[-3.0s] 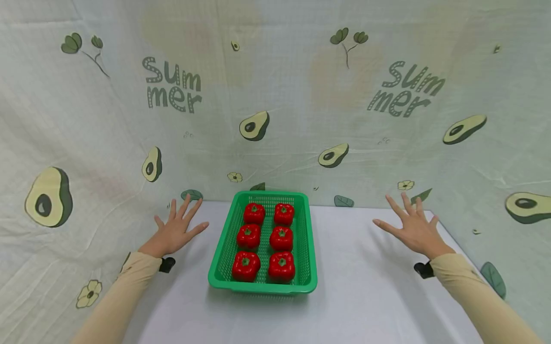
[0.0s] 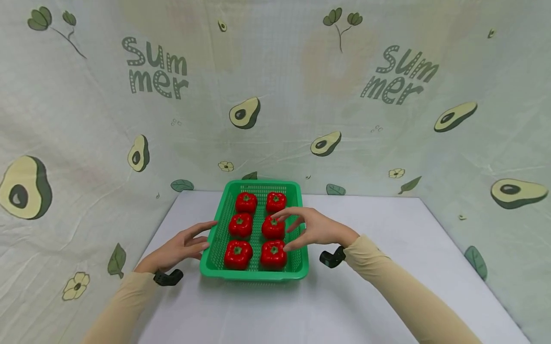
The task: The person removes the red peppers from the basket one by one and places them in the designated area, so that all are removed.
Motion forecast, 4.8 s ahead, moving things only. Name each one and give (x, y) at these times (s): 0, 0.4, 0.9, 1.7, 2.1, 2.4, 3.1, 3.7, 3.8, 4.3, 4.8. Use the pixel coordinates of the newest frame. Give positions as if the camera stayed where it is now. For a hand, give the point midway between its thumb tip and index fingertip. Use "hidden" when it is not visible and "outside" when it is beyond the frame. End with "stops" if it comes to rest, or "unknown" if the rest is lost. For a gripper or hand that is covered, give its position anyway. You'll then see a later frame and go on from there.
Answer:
red bell pepper: (274, 254) (274, 254) (274, 254) (274, 254) (272, 254) (273, 255) (273, 251) (273, 240) (274, 237) (281, 223) (294, 208)
right hand: (280, 236) (275, 240) (272, 248) (269, 256) (270, 257) (270, 258) (270, 254) (271, 239) (271, 236) (278, 221) (294, 204)

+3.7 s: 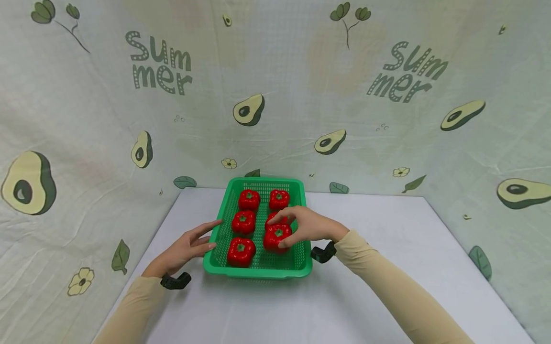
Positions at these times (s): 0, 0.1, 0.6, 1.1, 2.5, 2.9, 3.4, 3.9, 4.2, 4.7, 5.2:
red bell pepper: (277, 238) (278, 236) (285, 222) (298, 207) (329, 194) (328, 198) (327, 201) (327, 206) stops
right hand: (275, 237) (275, 235) (283, 220) (299, 203) (333, 186) (332, 190) (331, 193) (330, 198) stops

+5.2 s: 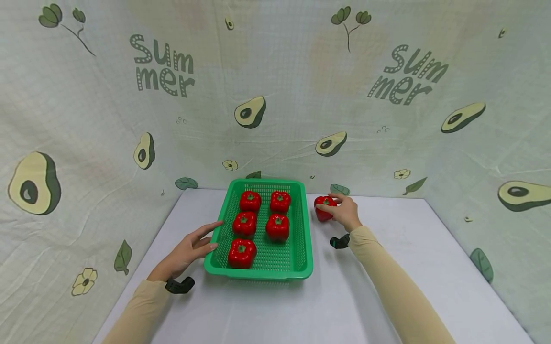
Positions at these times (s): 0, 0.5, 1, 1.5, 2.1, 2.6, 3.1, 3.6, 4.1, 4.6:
right hand: (328, 201) (332, 198) (323, 190) (309, 189) (293, 195) (281, 205) (274, 215) (271, 220) stops

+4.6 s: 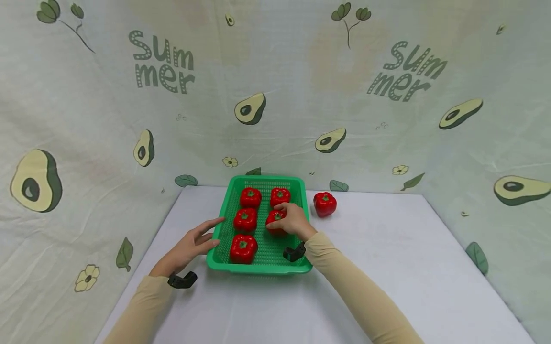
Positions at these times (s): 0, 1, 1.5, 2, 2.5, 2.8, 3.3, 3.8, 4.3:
red bell pepper: (276, 223) (275, 222) (274, 219) (274, 211) (282, 199) (286, 195) (299, 185) (313, 182) (337, 183)
right hand: (272, 219) (269, 218) (267, 215) (268, 206) (276, 194) (281, 189) (294, 178) (311, 174) (337, 174)

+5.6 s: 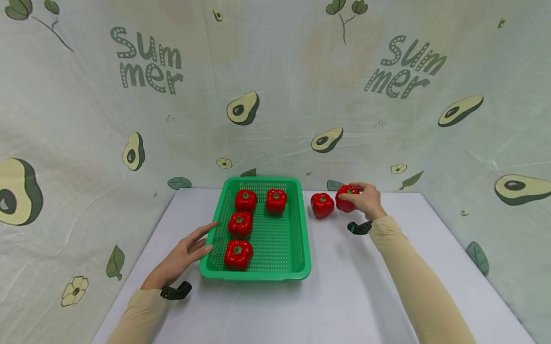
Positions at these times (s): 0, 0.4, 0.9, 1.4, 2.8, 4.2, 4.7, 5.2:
right hand: (351, 190) (351, 196) (350, 199) (348, 200) (354, 188) (320, 175) (303, 175) (288, 179)

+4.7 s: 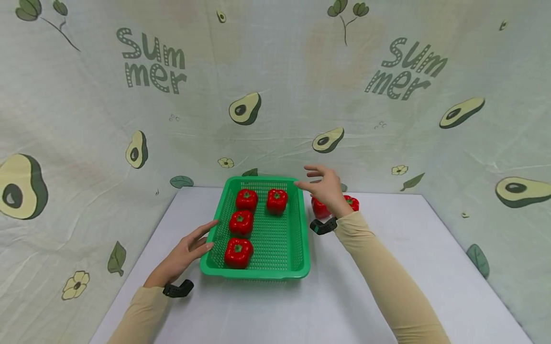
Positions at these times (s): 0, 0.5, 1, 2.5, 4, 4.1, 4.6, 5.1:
red bell pepper: (276, 201) (276, 201) (276, 201) (277, 202) (279, 193) (283, 188) (313, 173) (346, 171)
right hand: (303, 175) (289, 178) (278, 184) (271, 196) (275, 186) (279, 181) (310, 165) (346, 162)

